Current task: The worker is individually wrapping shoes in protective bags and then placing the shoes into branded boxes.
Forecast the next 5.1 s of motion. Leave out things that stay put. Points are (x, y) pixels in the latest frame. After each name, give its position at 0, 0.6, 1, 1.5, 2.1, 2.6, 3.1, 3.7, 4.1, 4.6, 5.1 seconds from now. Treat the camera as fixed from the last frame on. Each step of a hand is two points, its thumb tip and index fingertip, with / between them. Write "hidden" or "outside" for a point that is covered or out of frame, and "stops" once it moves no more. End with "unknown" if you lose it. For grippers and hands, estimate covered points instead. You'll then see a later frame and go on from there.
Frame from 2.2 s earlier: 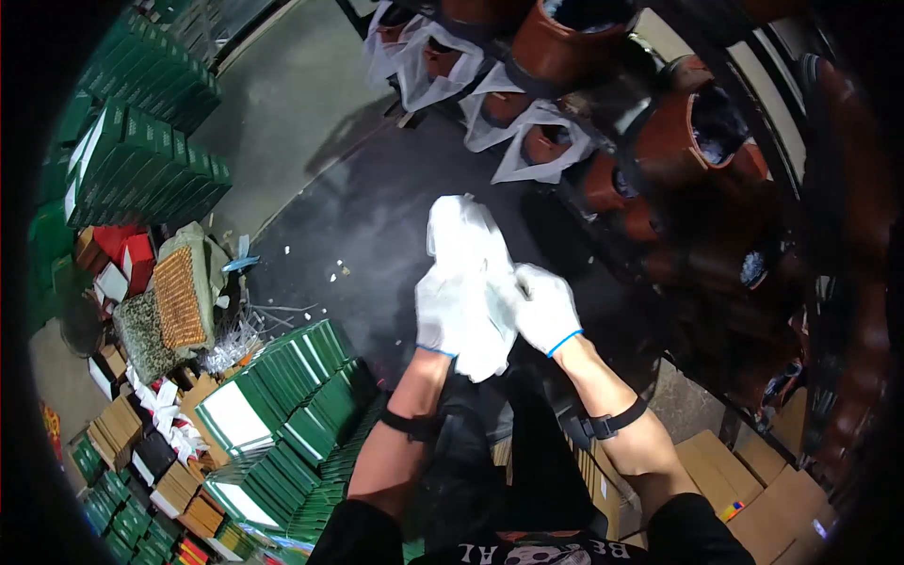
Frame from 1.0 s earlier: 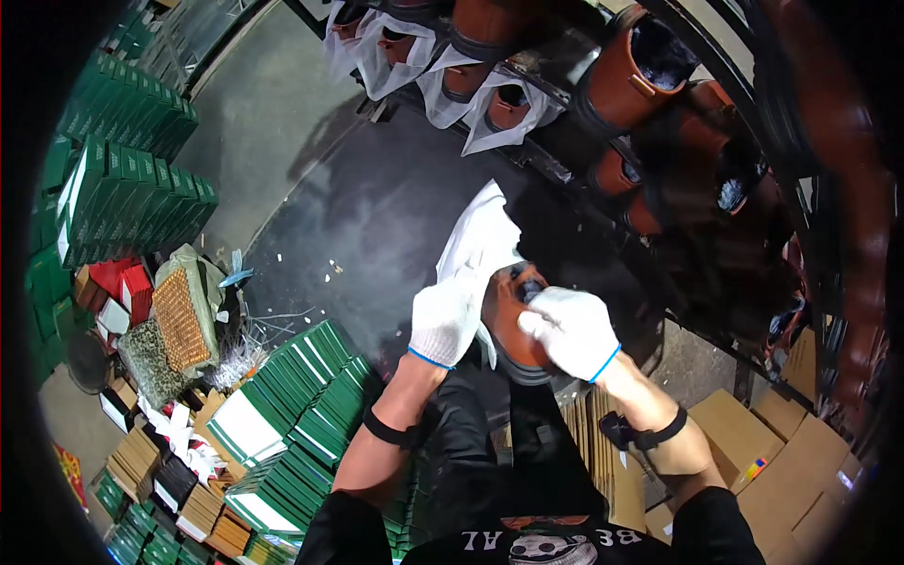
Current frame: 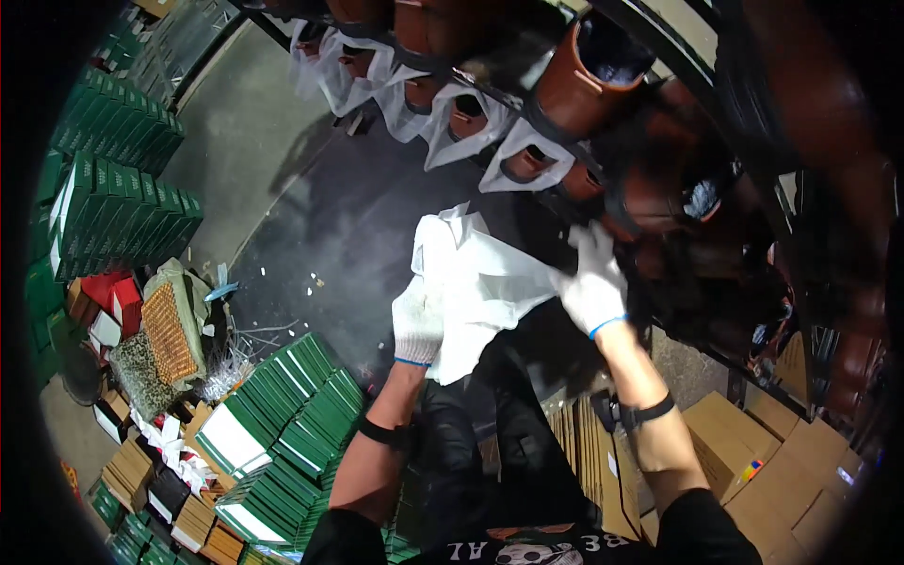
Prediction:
stack of white bags: (452, 290) (460, 303) (477, 323) (492, 338) (504, 321) (474, 323) (532, 307) (534, 334) (537, 334) (517, 327) (559, 335)
brown leather shoe: (582, 179) (539, 392) (517, 392) (549, 343) (582, 188) stops
brown leather shoe: (628, 220) (628, 220) (628, 220) (628, 220) (628, 220) (615, 355) (562, 380) (643, 255) (626, 234) stops
brown leather shoe: hidden (658, 260) (658, 260) (658, 260) (658, 260) (658, 260) (658, 260) (658, 260) (658, 260) (624, 407) (584, 397)
translucent white bag: (508, 278) (493, 305) (500, 318) (546, 326) (580, 206) stops
translucent white bag: hidden hidden hidden hidden (561, 316) (512, 340) (569, 332) (634, 260) (622, 251) stops
translucent white bag: hidden hidden hidden hidden hidden hidden hidden hidden (584, 334) (537, 350) (587, 328)
left hand: (441, 286)/(443, 284) (451, 317)/(453, 317) (483, 349)/(482, 343) (498, 389)/(502, 379) (495, 303)/(496, 305) (473, 322)/(469, 316) (535, 338)/(537, 329) (530, 334)/(529, 328) (529, 318)/(529, 313) (513, 332)/(510, 318) (566, 359)/(565, 345)
right hand: (557, 260)/(577, 237) (585, 400)/(573, 398) (519, 404)/(530, 400) (571, 341)/(562, 346) (587, 310)/(594, 298) (639, 387)/(627, 378) (560, 426)/(569, 417) (628, 267)/(631, 268) (622, 322)/(632, 302) (664, 432)/(651, 429) (590, 408)/(591, 409)

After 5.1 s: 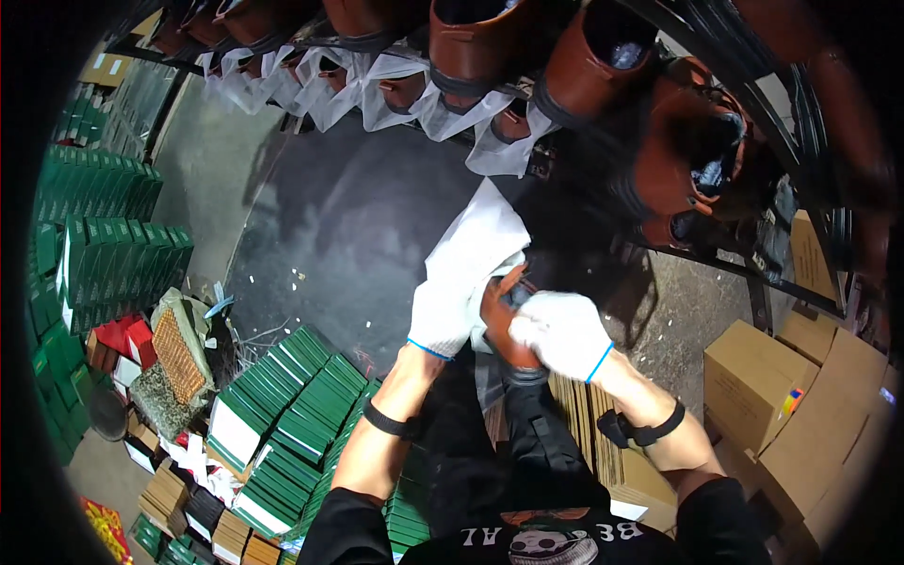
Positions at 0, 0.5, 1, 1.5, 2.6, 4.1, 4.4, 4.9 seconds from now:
stack of white bags: (470, 254) (480, 269) (495, 273) (485, 270) (538, 271) (540, 265) (584, 271) (597, 293)
brown leather shoe: (511, 318) (582, 200) (556, 159) (556, 159) (556, 159) hidden hidden hidden
brown leather shoe: hidden hidden hidden (598, 344) (591, 261) hidden hidden hidden
brown leather shoe: (664, 229) (664, 229) (664, 229) (664, 229) (664, 229) (607, 345) (591, 332) (679, 249)
translucent white bag: (501, 240) (573, 202) (557, 163) (557, 163) (557, 163) hidden hidden hidden
translucent white bag: hidden hidden (543, 274) (509, 286) (599, 237) (614, 215) hidden hidden
translucent white bag: hidden hidden hidden hidden hidden (567, 274) (610, 268) (670, 246)
left hand: (485, 280)/(483, 266) (486, 287)/(487, 286) (472, 257)/(472, 254) (484, 269)/(480, 261) (539, 266)/(537, 274) (542, 289)/(536, 286) (582, 300)/(585, 283) (591, 282)/(588, 284)
right hand: (515, 328)/(523, 331) (572, 235)/(577, 236) (603, 240)/(610, 230) (650, 360)/(637, 364) (612, 259)/(612, 255) (616, 383)/(611, 386) (588, 361)/(590, 360) (670, 251)/(673, 252)

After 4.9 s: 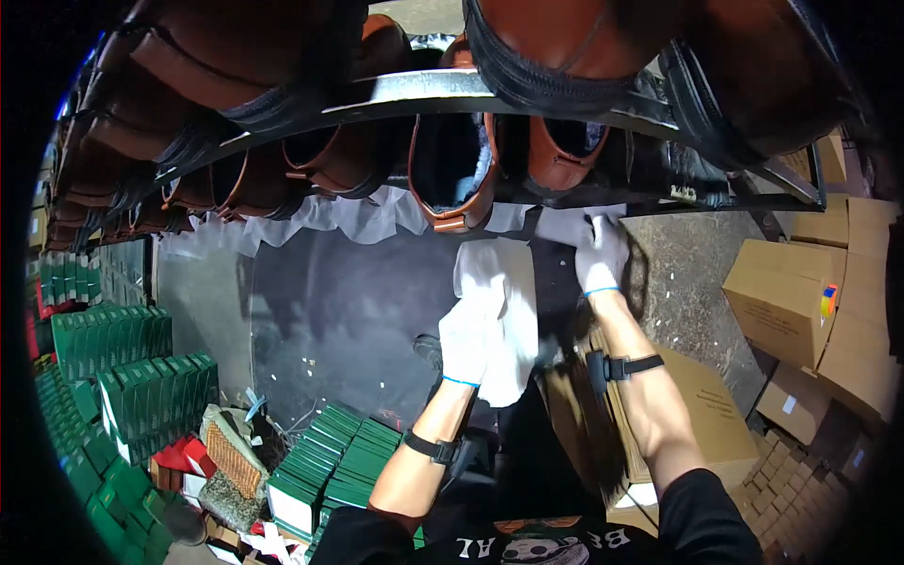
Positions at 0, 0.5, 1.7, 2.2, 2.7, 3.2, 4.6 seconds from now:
stack of white bags: (500, 311) (440, 352) (396, 351) (420, 335) (448, 384) (426, 373) (337, 393)
brown leather shoe: (565, 153) (547, 174) (517, 481) (478, 463) (551, 366) (579, 192) (579, 192)
brown leather shoe: (453, 169) (453, 169) (453, 169) (453, 169) (453, 169) (453, 169) (409, 458)
translucent white bag: hidden hidden (420, 357) (487, 384) (560, 352) (571, 199) (571, 199)
left hand: (486, 305)/(491, 304) (424, 341)/(431, 340) (404, 369)/(402, 347) (430, 375)/(426, 347) (464, 418)/(469, 400) (386, 356)/(400, 352) (347, 392)/(355, 379)
right hand: (570, 232)/(578, 229) (543, 229)/(578, 161) (574, 503)/(565, 490) (498, 523)/(515, 498) (561, 398)/(566, 385) (482, 352)/(496, 335) (456, 488)/(472, 473)

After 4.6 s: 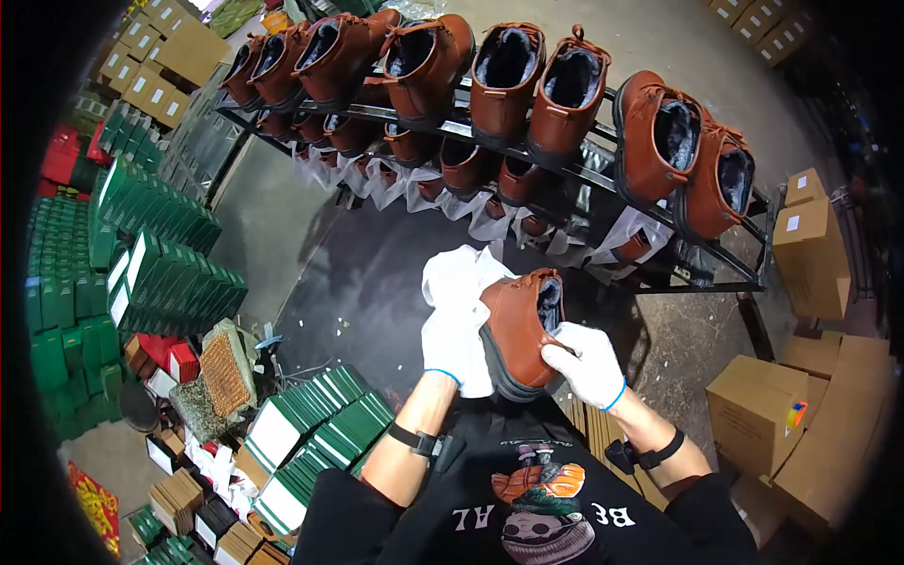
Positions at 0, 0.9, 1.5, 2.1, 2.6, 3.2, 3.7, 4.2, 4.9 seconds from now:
stack of white bags: (459, 304) (469, 324) (484, 296) (476, 322) (455, 303) (416, 303) (430, 275) (447, 272) (459, 285)
brown leather shoe: (523, 332) (512, 363) (501, 348) (572, 260) (589, 227) stops
brown leather shoe: (520, 179) (520, 179) (520, 179) (520, 179) (520, 179) (503, 281) (449, 313) (463, 325) (554, 206)
translucent white bag: hidden hidden (516, 301) (564, 256) (571, 217) stops
translucent white bag: hidden hidden hidden hidden (487, 287) (425, 290) (435, 268) (448, 261) (536, 199)
left hand: (470, 304)/(474, 301) (470, 347)/(464, 349) (477, 315)/(475, 302) (471, 320)/(475, 322) (440, 294)/(447, 298) (413, 288)/(413, 286) (433, 280)/(437, 276) (447, 294)/(449, 288) (428, 278)/(432, 279)
right hand: (545, 354)/(551, 354) (531, 371)/(538, 372) (515, 376)/(515, 374) (575, 290)/(577, 288) (523, 291)/(529, 285) (552, 287)/(543, 290) (470, 352)/(485, 344) (472, 330)/(481, 332) (544, 218)/(555, 212)

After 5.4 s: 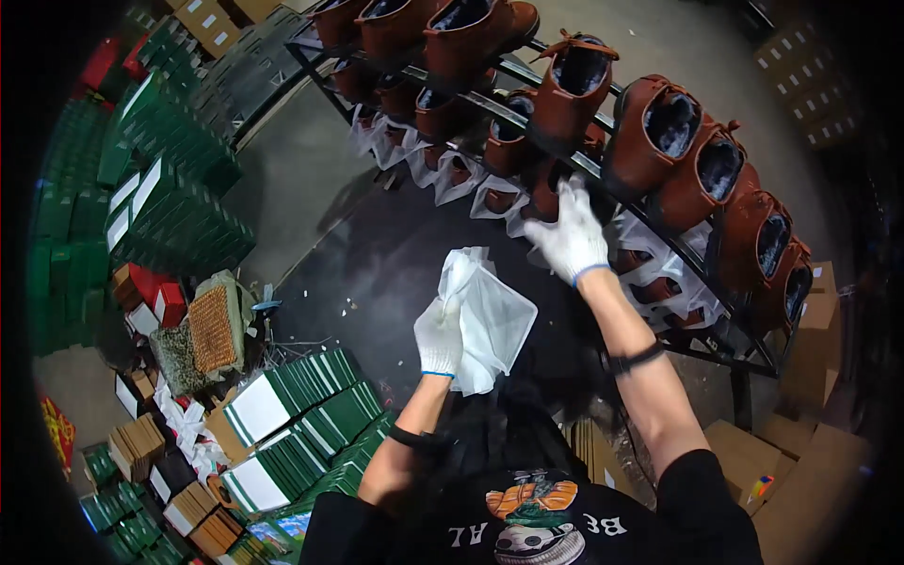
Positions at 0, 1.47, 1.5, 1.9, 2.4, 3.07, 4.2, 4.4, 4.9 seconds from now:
stack of white bags: (476, 318) (471, 309) (472, 305) (469, 291) (440, 268) (392, 240) (410, 250) (408, 250) (380, 247)
brown leather shoe: (554, 191) (510, 345) (506, 347) (592, 228) hidden hidden hidden hidden hidden
brown leather shoe: (511, 137) (511, 137) (511, 137) (511, 137) (511, 137) (413, 262) (514, 199) hidden hidden
brown leather shoe: (444, 113) (444, 113) (444, 113) (444, 113) (444, 113) (444, 113) (444, 113) (444, 113) (452, 94)
translucent white bag: (508, 318) (520, 303) (520, 299) (586, 224) hidden hidden hidden hidden hidden
translucent white bag: hidden hidden hidden hidden (461, 234) (392, 215) (484, 165) (478, 148) (478, 148)
left hand: (453, 300)/(455, 303) (471, 327)/(475, 310) (476, 332)/(481, 315) (453, 273)/(457, 278) (410, 248)/(416, 253) (390, 244)/(398, 249) (402, 237)/(411, 241) (386, 232)/(397, 240) (354, 231)/(361, 236)
right hand: (540, 226)/(557, 204) (518, 339)/(521, 348) (518, 340)/(521, 347) (578, 247)/(585, 242) (489, 204)/(511, 181) (444, 284)/(447, 295) (520, 213)/(528, 209) (443, 236)/(460, 226) (428, 123)/(447, 114)

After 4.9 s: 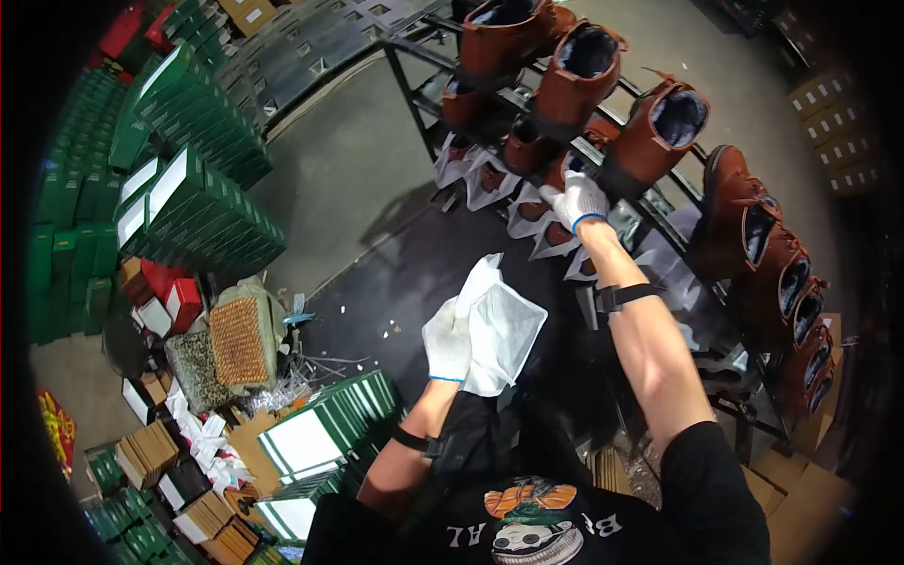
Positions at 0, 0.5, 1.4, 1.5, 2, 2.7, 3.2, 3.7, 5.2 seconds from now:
stack of white bags: (489, 322) (451, 295) (474, 309) (486, 300) (446, 276) (413, 245) (464, 237) (459, 253) (369, 236)
brown leather shoe: (576, 162) (506, 354) (590, 259) (607, 249) (604, 243) (604, 243) (604, 243) (604, 243) hidden
brown leather shoe: (527, 145) (527, 145) (527, 145) (527, 145) (527, 145) (461, 288) (477, 297) (524, 228) hidden
brown leather shoe: (468, 103) (468, 103) (468, 103) (468, 103) (468, 103) (468, 103) (468, 103) (468, 103) (419, 236)
translucent white bag: (518, 328) (473, 296) (585, 250) (609, 239) (608, 230) (608, 230) (608, 230) (608, 230) hidden
translucent white bag: hidden hidden hidden hidden (477, 243) (436, 244) (493, 255) (521, 217) hidden
left hand: (461, 304)/(463, 305) (451, 307)/(456, 308) (460, 292)/(473, 299) (457, 276)/(469, 279) (412, 257)/(420, 259) (408, 256)/(416, 259) (456, 263)/(455, 259) (453, 277)/(459, 268) (354, 237)/(360, 235)
right hand: (548, 191)/(565, 181) (536, 374)/(537, 377) (583, 293)/(586, 290) (607, 264)/(613, 260) (510, 229)/(522, 206) (502, 296)/(503, 309) (471, 334)/(481, 335) (533, 259)/(535, 261) (494, 209)/(480, 221)

